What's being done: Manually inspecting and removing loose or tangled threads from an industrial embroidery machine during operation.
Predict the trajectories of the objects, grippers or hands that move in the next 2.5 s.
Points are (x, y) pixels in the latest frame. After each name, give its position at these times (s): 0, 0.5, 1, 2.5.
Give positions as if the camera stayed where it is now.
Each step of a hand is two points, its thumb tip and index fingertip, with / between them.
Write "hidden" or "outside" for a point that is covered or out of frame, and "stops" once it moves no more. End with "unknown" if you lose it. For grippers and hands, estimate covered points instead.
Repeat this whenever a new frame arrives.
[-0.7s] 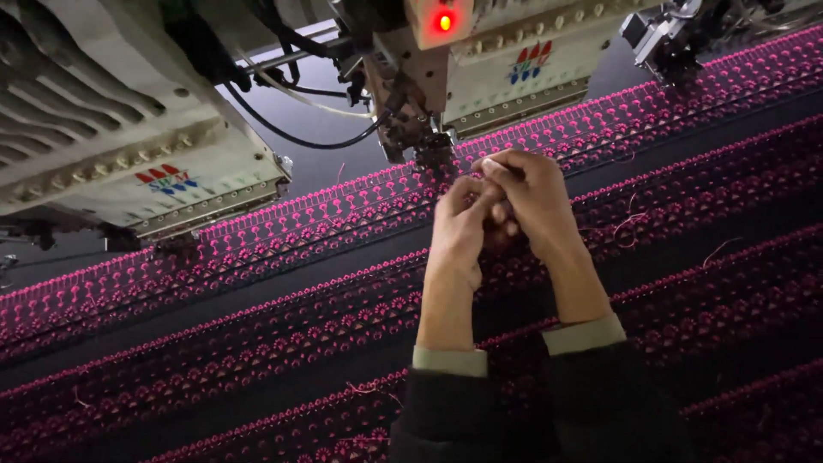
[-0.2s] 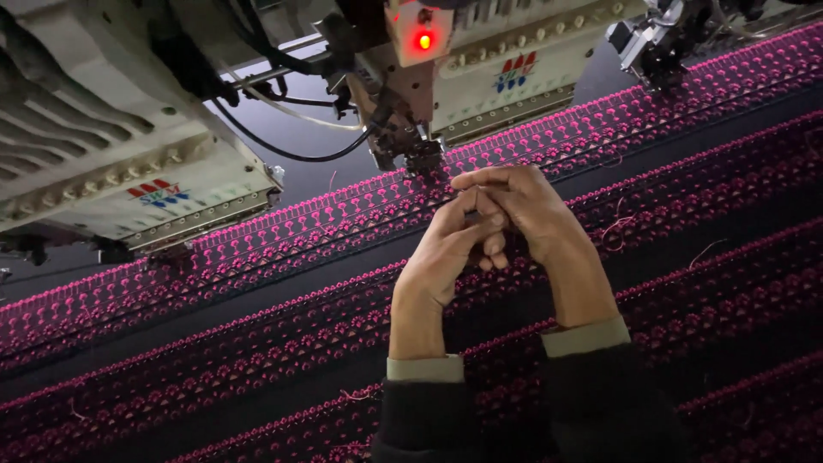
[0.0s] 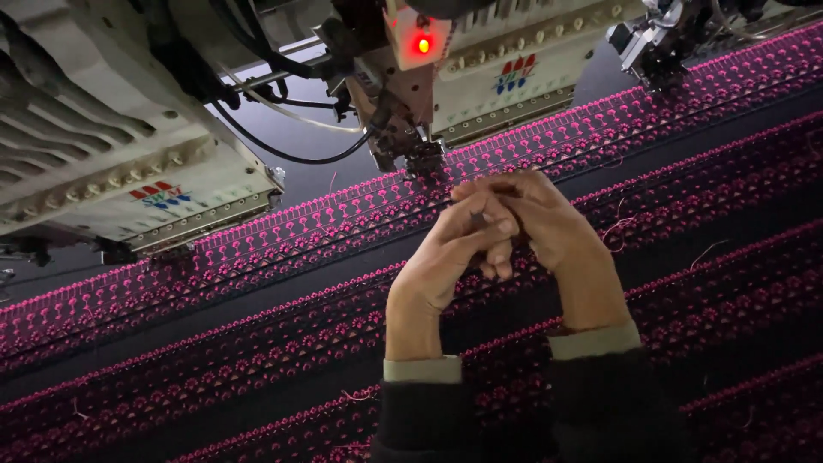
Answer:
left hand: (512, 227)/(508, 229) (553, 271)/(548, 275) (524, 251)/(508, 265) (488, 220)/(489, 176)
right hand: (479, 206)/(455, 195) (495, 223)/(482, 216) (502, 189)/(488, 176) (497, 206)/(491, 175)

